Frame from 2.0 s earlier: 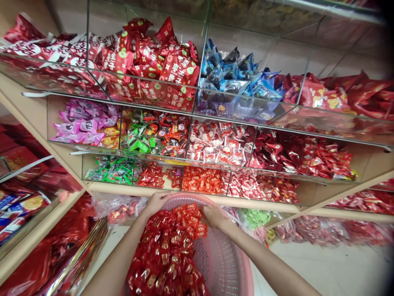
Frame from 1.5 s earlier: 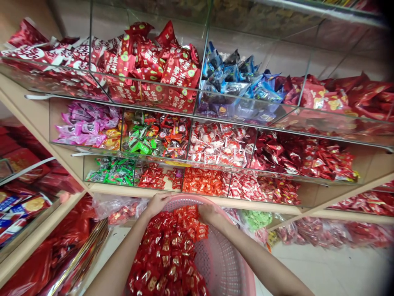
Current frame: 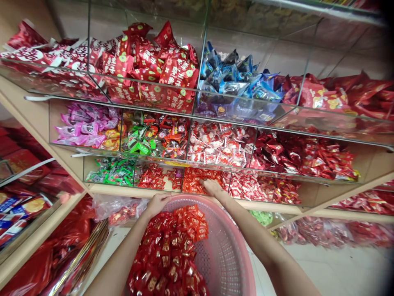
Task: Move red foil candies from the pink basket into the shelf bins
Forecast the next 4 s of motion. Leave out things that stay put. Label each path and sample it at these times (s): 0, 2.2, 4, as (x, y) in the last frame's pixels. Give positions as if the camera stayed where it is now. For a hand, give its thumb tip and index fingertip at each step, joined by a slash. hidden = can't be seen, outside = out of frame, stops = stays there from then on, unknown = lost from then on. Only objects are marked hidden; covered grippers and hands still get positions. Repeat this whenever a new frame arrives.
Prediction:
right hand: (205, 187)/(201, 184) (222, 177)/(216, 178) (176, 208)/(174, 204)

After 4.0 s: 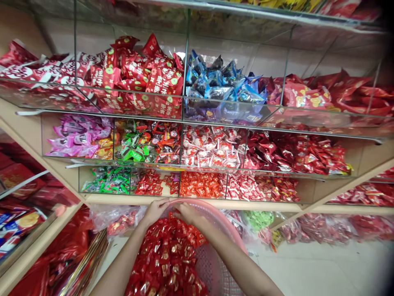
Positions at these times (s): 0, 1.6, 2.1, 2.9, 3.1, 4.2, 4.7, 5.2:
right hand: (174, 214)/(173, 210) (193, 207)/(193, 213) (192, 203)/(194, 209) unknown

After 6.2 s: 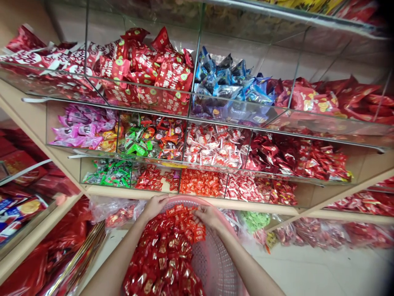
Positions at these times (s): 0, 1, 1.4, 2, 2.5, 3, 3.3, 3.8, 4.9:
right hand: (194, 209)/(196, 214) (191, 221)/(193, 224) (193, 221)/(195, 228) (194, 215)/(197, 225) (212, 187)/(209, 184) (213, 185)/(208, 181) (213, 184)/(207, 182) (211, 183)/(206, 181) (187, 218)/(187, 212)

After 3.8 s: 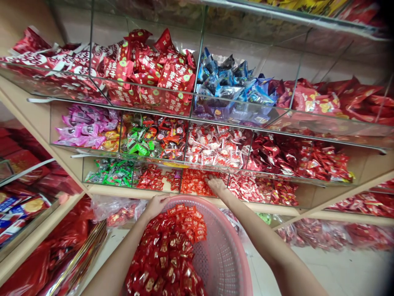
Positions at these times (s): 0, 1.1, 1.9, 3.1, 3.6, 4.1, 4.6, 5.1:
right hand: (212, 183)/(207, 181) (188, 218)/(188, 212) (191, 219)/(191, 217) (192, 221)/(190, 213) (192, 221)/(192, 219) (193, 220)/(194, 218) (192, 211)/(195, 209) (219, 181)/(215, 174)

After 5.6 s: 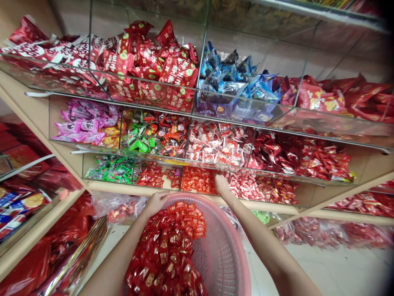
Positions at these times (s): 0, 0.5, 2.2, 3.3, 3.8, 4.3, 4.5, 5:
right hand: (219, 179)/(214, 177) (207, 196)/(207, 197) (202, 238)/(206, 237) (215, 182)/(212, 182) (203, 211)/(204, 215) (201, 229)/(201, 231) (200, 231)/(201, 230) (203, 212)/(204, 217)

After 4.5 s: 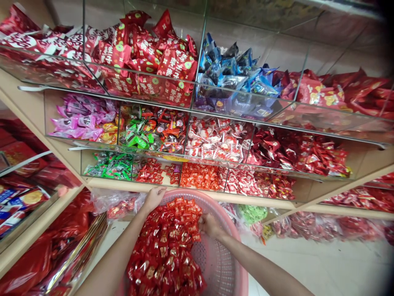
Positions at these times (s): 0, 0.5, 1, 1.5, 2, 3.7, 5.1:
small orange-red wrapped candy: hidden hidden hidden (207, 179) (199, 194) (197, 211) hidden
right hand: (199, 226)/(200, 225) (202, 208)/(203, 213) (207, 185)/(204, 183) (206, 181)/(205, 184) (203, 192)/(206, 198) (198, 206)/(204, 215) (194, 210)/(193, 205)

